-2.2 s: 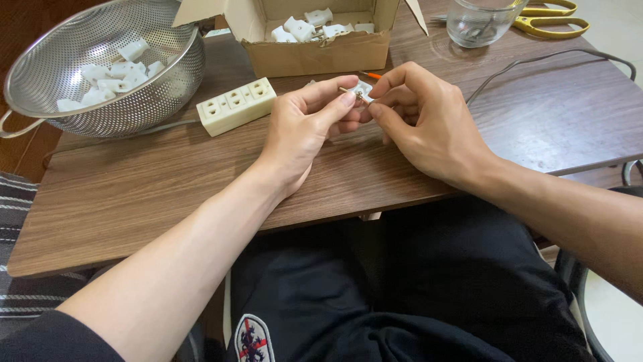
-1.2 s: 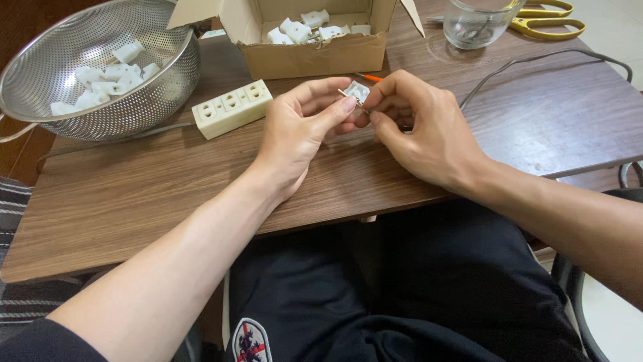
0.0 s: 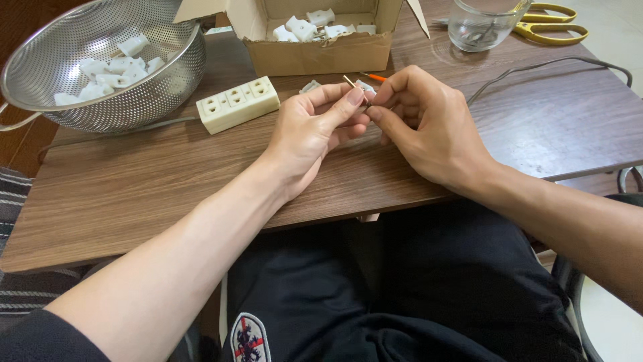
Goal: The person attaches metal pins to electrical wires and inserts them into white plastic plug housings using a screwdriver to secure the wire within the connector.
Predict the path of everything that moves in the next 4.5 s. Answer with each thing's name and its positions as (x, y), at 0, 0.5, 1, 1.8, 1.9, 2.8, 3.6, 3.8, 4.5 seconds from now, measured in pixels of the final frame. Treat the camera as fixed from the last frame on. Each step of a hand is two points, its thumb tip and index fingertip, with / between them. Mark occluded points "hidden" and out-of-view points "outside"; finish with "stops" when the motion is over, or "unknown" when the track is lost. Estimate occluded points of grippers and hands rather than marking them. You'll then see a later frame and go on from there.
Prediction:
brass plug pin: (354, 85) (356, 85) (360, 89) (362, 93) (361, 92) (364, 96) stops
left hand: (362, 93)/(370, 95) (364, 98)/(370, 94) (368, 103)/(373, 100) (369, 107)/(374, 106) (368, 106)/(372, 105) (371, 110)/(377, 108) stops
right hand: (371, 111)/(381, 105) (367, 111)/(379, 106) (379, 98)/(383, 95) (378, 101)/(382, 103) (379, 100)/(380, 101) (378, 103)/(379, 105) (379, 100)/(380, 101) (378, 98)/(384, 101) (380, 104)/(378, 103)

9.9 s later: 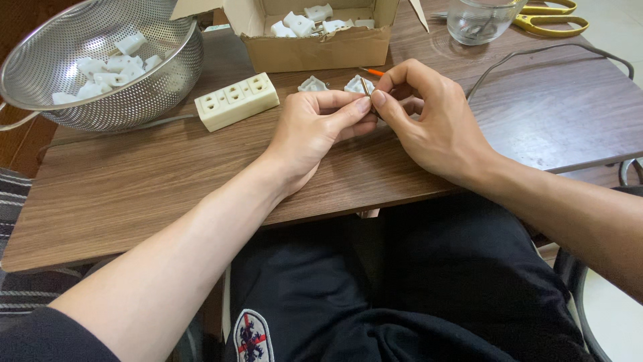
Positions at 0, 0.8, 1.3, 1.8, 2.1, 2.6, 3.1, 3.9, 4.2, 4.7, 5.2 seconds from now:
orange screwdriver: (377, 72) (377, 72) (377, 72) (377, 72) (377, 72) (377, 72) (377, 72) (377, 72) (377, 72) (377, 72) (408, 82)
gray electrical cable: (483, 74) (483, 76) (483, 76) (484, 75) (485, 74) (486, 74) (482, 77) (482, 80) (481, 80) (479, 88) (405, 130)
brass plug pin: (366, 87) (365, 88) (365, 87) (366, 88) (364, 88) (365, 88) (353, 79) (347, 77) (344, 75) (342, 70) (335, 70)
left hand: (371, 103)/(377, 101) (370, 103)/(377, 101) (371, 103)/(377, 102) (371, 104)/(377, 101) (370, 104)/(378, 102) (371, 105)/(377, 101) (358, 90)/(367, 92) (356, 85)/(367, 88) (354, 83)/(360, 84) (352, 79)/(361, 86) (342, 81)/(348, 85)
right hand: (376, 93)/(379, 96) (376, 93)/(382, 96) (378, 94)/(381, 94) (377, 93)/(385, 97) (378, 95)/(378, 96) (377, 95)/(382, 99) (375, 98)/(375, 99) (374, 100)/(362, 83) (376, 104)/(356, 82) (363, 109)/(375, 104) (404, 97)/(415, 81)

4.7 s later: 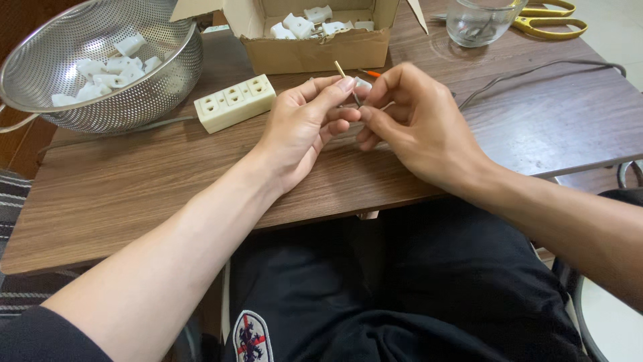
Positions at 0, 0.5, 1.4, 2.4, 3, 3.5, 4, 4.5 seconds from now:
orange screwdriver: (374, 73) (408, 84) (418, 55) (416, 68) (414, 67) (416, 69) (419, 75) (418, 69)
gray electrical cable: (478, 90) (405, 131) (437, 118) (438, 119) (438, 116) (440, 116) stops
left hand: (352, 81)/(361, 88) (341, 83)/(347, 87) (339, 79)/(346, 85) (341, 82)/(346, 86) (342, 84)/(347, 90) (344, 87)/(348, 92) (351, 93)/(353, 98) (352, 94)/(352, 99)
right hand: (362, 110)/(374, 106) (404, 98)/(414, 82) (434, 44)/(431, 56) (433, 53)/(428, 70) (432, 52)/(428, 66) (430, 55)/(432, 66) (426, 49)/(437, 71) (426, 48)/(444, 47)

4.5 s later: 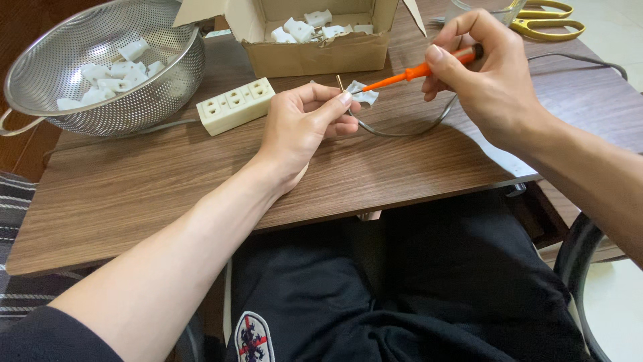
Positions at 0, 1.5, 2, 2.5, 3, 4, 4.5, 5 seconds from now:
orange screwdriver: (416, 71) (414, 70) (412, 68) (409, 71) (407, 70) (409, 74) (407, 74) (398, 75)
gray electrical cable: (442, 117) (443, 114) (438, 116) (426, 118) (430, 118) (424, 121) (432, 116) (405, 117)
brass plug pin: (341, 85) (342, 81) (339, 77) (335, 74) (333, 76) (338, 78) (337, 78) (326, 72)
left hand: (351, 97)/(352, 102) (348, 94)/(350, 102) (344, 90)/(346, 96) (339, 86)/(342, 92) (338, 87)/(341, 94) (342, 91)/(344, 98) (341, 91)/(343, 98) (331, 83)/(333, 89)
right hand: (424, 51)/(441, 49) (432, 50)/(441, 52) (430, 49)/(443, 54) (422, 46)/(436, 60) (421, 58)/(435, 54) (415, 49)/(432, 64) (414, 59)/(427, 66) (404, 73)/(418, 71)

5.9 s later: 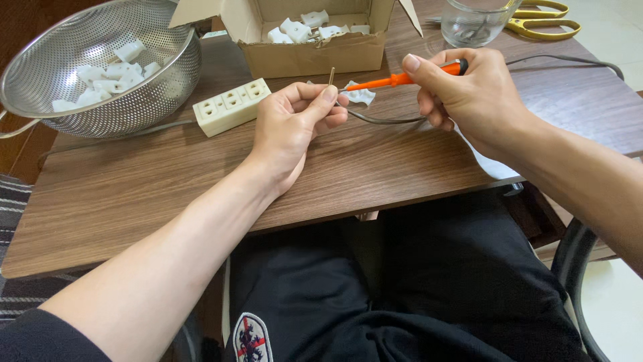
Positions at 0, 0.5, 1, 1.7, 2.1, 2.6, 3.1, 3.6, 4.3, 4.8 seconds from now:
orange screwdriver: (401, 79) (396, 73) (399, 77) (398, 79) (402, 70) (410, 84) (385, 78) stops
gray electrical cable: (415, 120) (410, 117) (414, 119) (413, 120) (422, 122) (430, 138) (479, 77) stops
brass plug pin: (332, 77) (323, 72) (328, 76) (329, 75) (338, 75) (366, 120) (350, 118) (350, 118) (350, 118) hidden
brass plug pin: hidden hidden hidden hidden hidden hidden hidden hidden (344, 86) (365, 98)
left hand: (335, 91)/(336, 96) (328, 82)/(333, 90) (332, 88)/(333, 95) (333, 87)/(334, 94) (343, 90)/(346, 90) (385, 133)/(378, 122) (345, 101)/(342, 92) (333, 122)/(336, 110) (342, 91)/(348, 83) (368, 107)/(369, 98)
right hand: (406, 56)/(419, 82) (402, 68)/(412, 69) (403, 66)/(410, 78) (403, 64)/(409, 82) (416, 72)/(413, 64) (421, 91)/(416, 79) (380, 114)/(380, 108) (383, 110)/(383, 109) (376, 113)/(375, 105) (371, 118)/(375, 117)

